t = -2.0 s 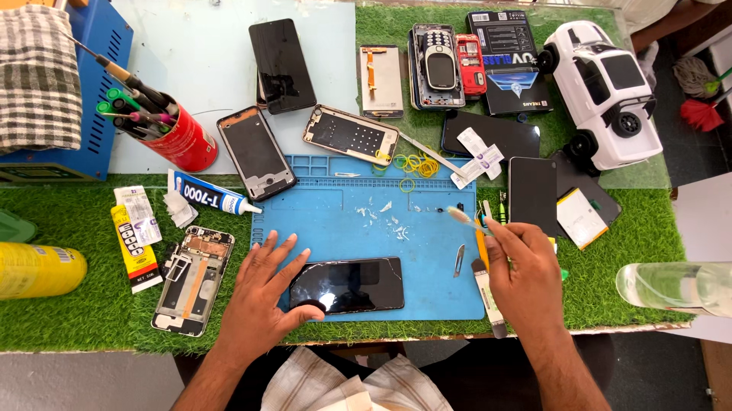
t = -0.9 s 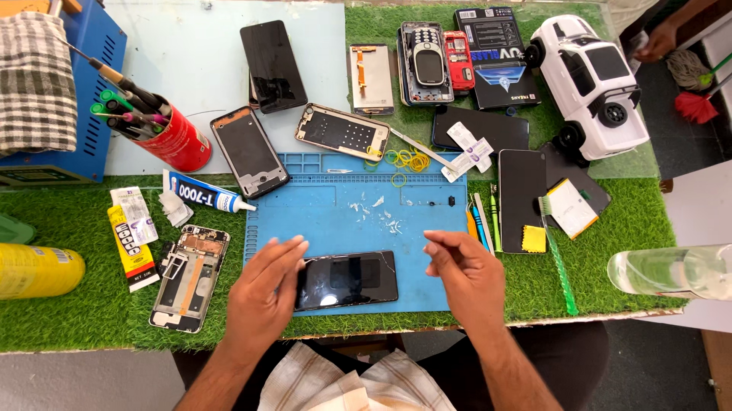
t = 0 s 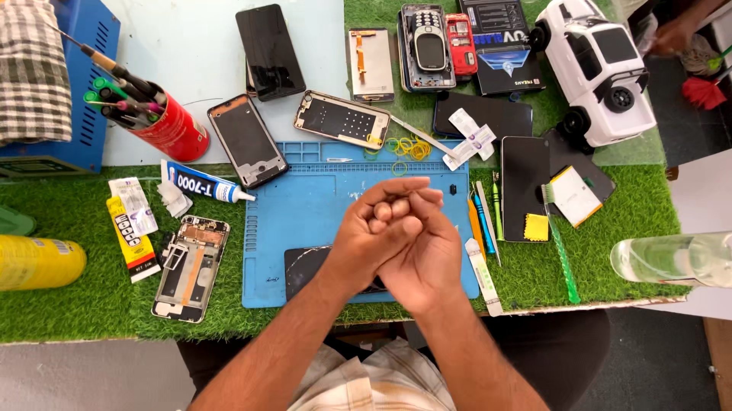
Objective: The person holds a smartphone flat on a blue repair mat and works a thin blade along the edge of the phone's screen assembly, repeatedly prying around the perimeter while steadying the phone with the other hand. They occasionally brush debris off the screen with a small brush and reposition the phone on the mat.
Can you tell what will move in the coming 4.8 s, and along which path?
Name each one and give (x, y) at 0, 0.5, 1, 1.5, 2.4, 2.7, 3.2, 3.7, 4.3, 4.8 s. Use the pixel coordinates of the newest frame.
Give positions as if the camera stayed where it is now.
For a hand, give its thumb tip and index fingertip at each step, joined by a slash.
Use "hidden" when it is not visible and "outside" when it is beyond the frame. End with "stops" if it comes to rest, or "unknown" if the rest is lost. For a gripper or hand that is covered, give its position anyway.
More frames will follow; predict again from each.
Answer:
black smartphone with cracked screen: (320, 272) (320, 272) (320, 272) (320, 272) (320, 272) (340, 257) (327, 254) (328, 256) (330, 257) (332, 260)
green toothbrush: (560, 245) (560, 245) (560, 245) (560, 245) (561, 241) (479, 257) (442, 241) (451, 247) (439, 262) (546, 238)
left hand: (409, 230)/(418, 192) (405, 218)/(445, 186) (425, 203)/(442, 170) (388, 230)/(378, 180) (339, 303)/(320, 242) (328, 325)/(308, 250) (332, 321)/(311, 250) stops
right hand: (417, 217)/(392, 215) (414, 319)/(425, 219) (421, 256)/(435, 191) (416, 254)/(408, 238) (555, 250)/(573, 238) (501, 289)/(482, 263) (469, 269)/(438, 242) (484, 269)/(451, 247) (463, 279)/(434, 256) (549, 255)/(549, 234)

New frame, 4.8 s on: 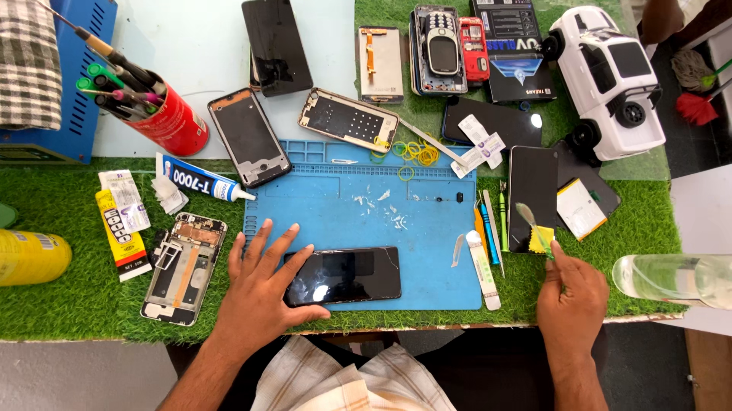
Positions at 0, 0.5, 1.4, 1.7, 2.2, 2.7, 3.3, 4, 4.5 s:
black smartphone with cracked screen: (342, 275) (345, 273) (343, 288) (344, 290) (345, 288) (344, 288) (347, 289) (346, 292) (343, 284)
green toothbrush: (549, 251) (547, 255) (453, 224) (446, 263) (441, 259) (423, 243) (447, 230) (451, 245) (501, 231)
right hand: (549, 267)/(550, 245) (549, 267)/(548, 249) (473, 243)/(452, 220) (472, 275)/(441, 253) (469, 268)/(437, 248) (447, 258)/(420, 235) (470, 244)/(447, 225) (474, 259)/(453, 239) (510, 245)/(499, 224)

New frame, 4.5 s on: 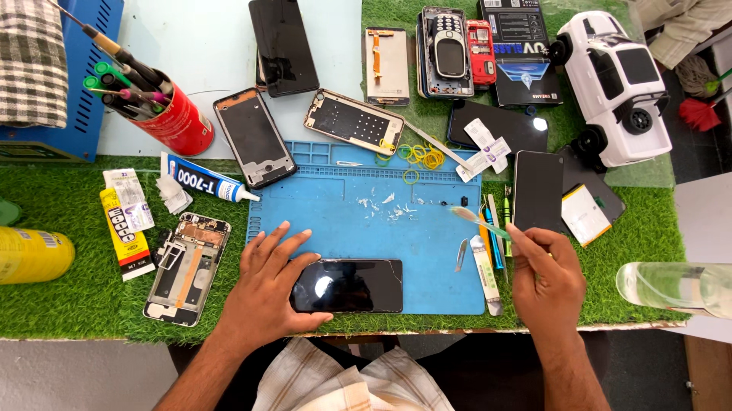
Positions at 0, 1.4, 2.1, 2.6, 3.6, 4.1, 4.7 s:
black smartphone with cracked screen: (345, 285) (358, 271) stops
green toothbrush: (504, 235) (539, 263) stops
thin metal scalpel blade: (461, 256) (461, 256) (461, 256) (461, 256) (461, 256) (452, 259) (422, 264)
left hand: (327, 317)/(313, 260) (332, 309)/(312, 237) (288, 254)/(295, 247) (301, 258)/(305, 241) (361, 274)/(361, 247) (373, 280)/(371, 251) (387, 301)/(385, 258)
right hand: (513, 249)/(503, 227) (465, 258)/(471, 251) (465, 255)/(472, 247) (465, 254)/(472, 249) (459, 266)/(469, 259) (459, 265)/(464, 263) (435, 265)/(426, 256)

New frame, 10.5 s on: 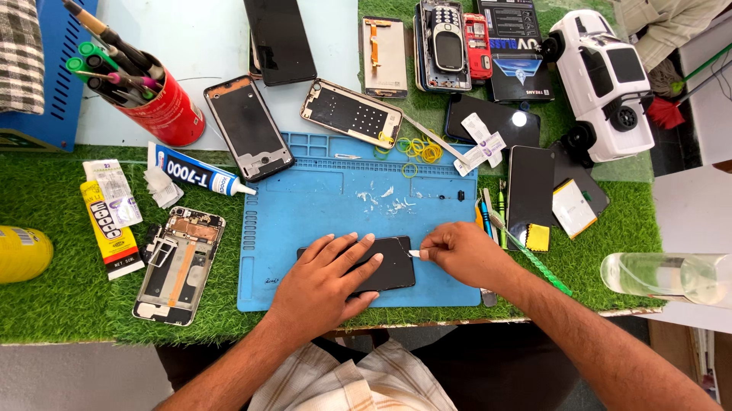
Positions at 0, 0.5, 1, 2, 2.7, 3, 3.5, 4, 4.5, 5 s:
left hand: (375, 297)/(376, 258) (376, 298)/(377, 258) (377, 298)/(377, 260) (374, 298)/(377, 259) (368, 300)/(368, 253) (366, 300)/(354, 234) stops

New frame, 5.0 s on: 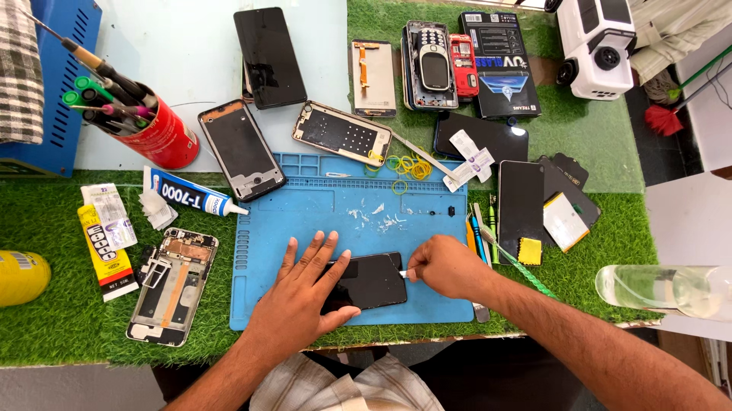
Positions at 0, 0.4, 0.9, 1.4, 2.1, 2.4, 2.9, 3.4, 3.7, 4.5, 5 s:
right hand: (414, 273)/(413, 276) (410, 271)/(415, 278) (416, 273)/(417, 274) (426, 256)/(419, 269) (436, 270)/(427, 273) (451, 292)/(430, 276) (409, 328)/(415, 284) (397, 326)/(403, 282) (393, 325)/(393, 280) (412, 299)/(409, 266) (419, 278)/(418, 268)

